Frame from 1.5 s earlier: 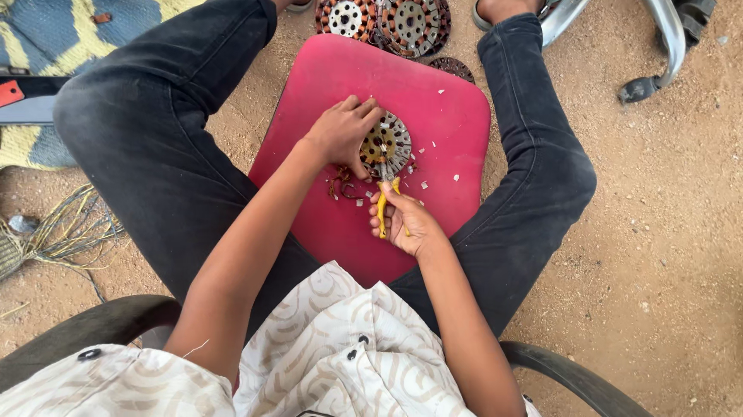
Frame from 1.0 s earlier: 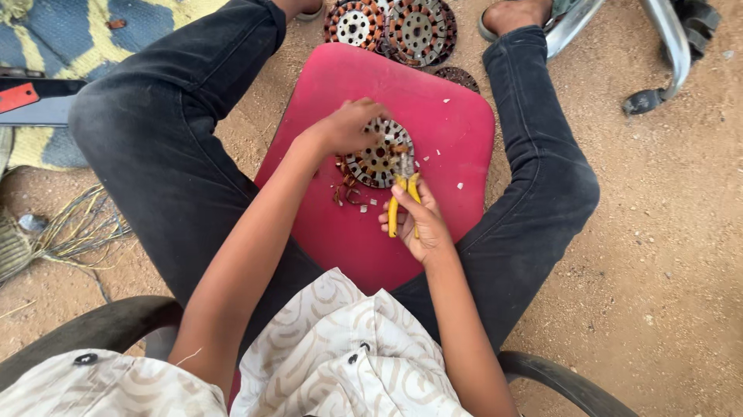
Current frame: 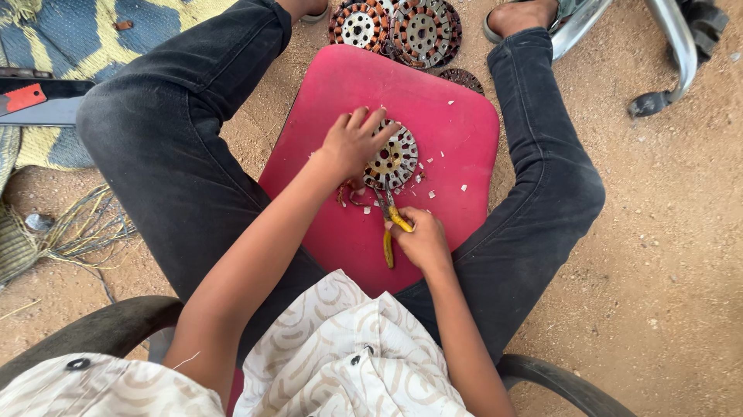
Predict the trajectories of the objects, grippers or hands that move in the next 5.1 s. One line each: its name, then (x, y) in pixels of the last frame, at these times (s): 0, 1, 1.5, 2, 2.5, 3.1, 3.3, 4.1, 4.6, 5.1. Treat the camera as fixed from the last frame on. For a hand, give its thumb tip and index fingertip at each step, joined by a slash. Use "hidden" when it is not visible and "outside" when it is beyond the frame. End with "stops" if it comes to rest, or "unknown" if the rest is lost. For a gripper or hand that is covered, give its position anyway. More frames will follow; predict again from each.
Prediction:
yellow-handled pliers: (389, 219) (407, 201) (400, 207) (404, 209) (409, 200) (409, 204) (413, 205) (404, 214) (405, 215) (402, 200)
round slotted metal motor stator: (387, 155) (402, 159) (398, 158) (396, 156) (395, 156) (393, 158) (393, 158) (397, 158) stops
left hand: (355, 191)/(392, 124) (387, 197)/(403, 117) (384, 196)/(399, 133) (394, 191)/(394, 180) (393, 189)/(388, 178) (338, 182)/(336, 160) (357, 172)/(364, 131) (379, 194)/(405, 125) (384, 194)/(409, 123) (384, 195)/(408, 121)
right hand: (388, 223)/(396, 214) (402, 206)/(409, 207) (392, 209)/(390, 211) (399, 212)/(395, 216) (403, 209)/(416, 207) (402, 215)/(417, 208) (400, 213)/(411, 215) (399, 220)/(397, 226) (410, 218)/(415, 245) (394, 202)/(407, 216)

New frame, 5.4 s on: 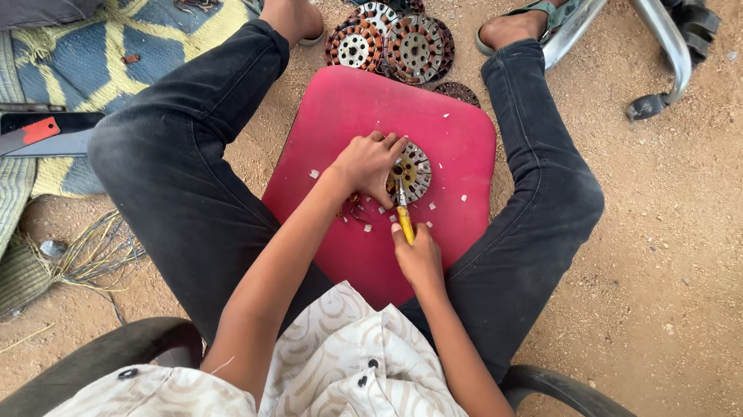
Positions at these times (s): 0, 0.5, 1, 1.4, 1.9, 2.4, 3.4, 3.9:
yellow-handled pliers: (403, 213) (403, 216) (409, 216) (413, 222) (416, 210) (422, 204) (411, 197) (413, 209)
left hand: (386, 209)/(401, 135) (383, 210)/(402, 140) (396, 203)/(424, 180) (410, 210)/(408, 207) (384, 204)/(411, 165) (382, 206)/(416, 153) (369, 180)/(343, 170) (376, 210)/(402, 144)
right hand: (394, 225)/(411, 231) (408, 211)/(394, 219) (403, 213)/(404, 213) (398, 234)/(427, 221) (410, 214)/(419, 221) (436, 203)/(413, 205) (426, 201)/(406, 202) (416, 210)/(407, 210)

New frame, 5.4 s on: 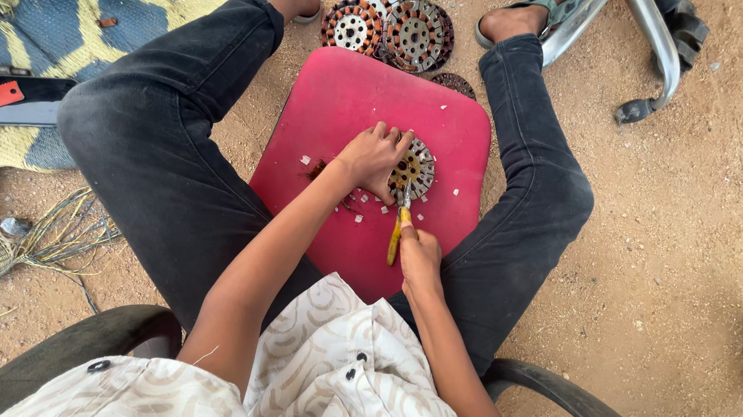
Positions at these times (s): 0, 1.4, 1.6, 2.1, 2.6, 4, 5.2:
yellow-handled pliers: (402, 218) (397, 213) (398, 213) (402, 187) (383, 204) (393, 221) (402, 217)
left hand: (385, 205)/(405, 129) (379, 200)/(405, 125) (381, 201)/(402, 129) (378, 189)/(395, 125) (397, 157)/(405, 144) (376, 209)/(423, 133) (377, 210)/(418, 143)
right hand: (407, 221)/(396, 242) (410, 204)/(401, 224) (402, 208)/(402, 218) (422, 189)/(412, 181) (396, 200)/(391, 201) (399, 219)/(397, 217) (409, 202)/(392, 212)

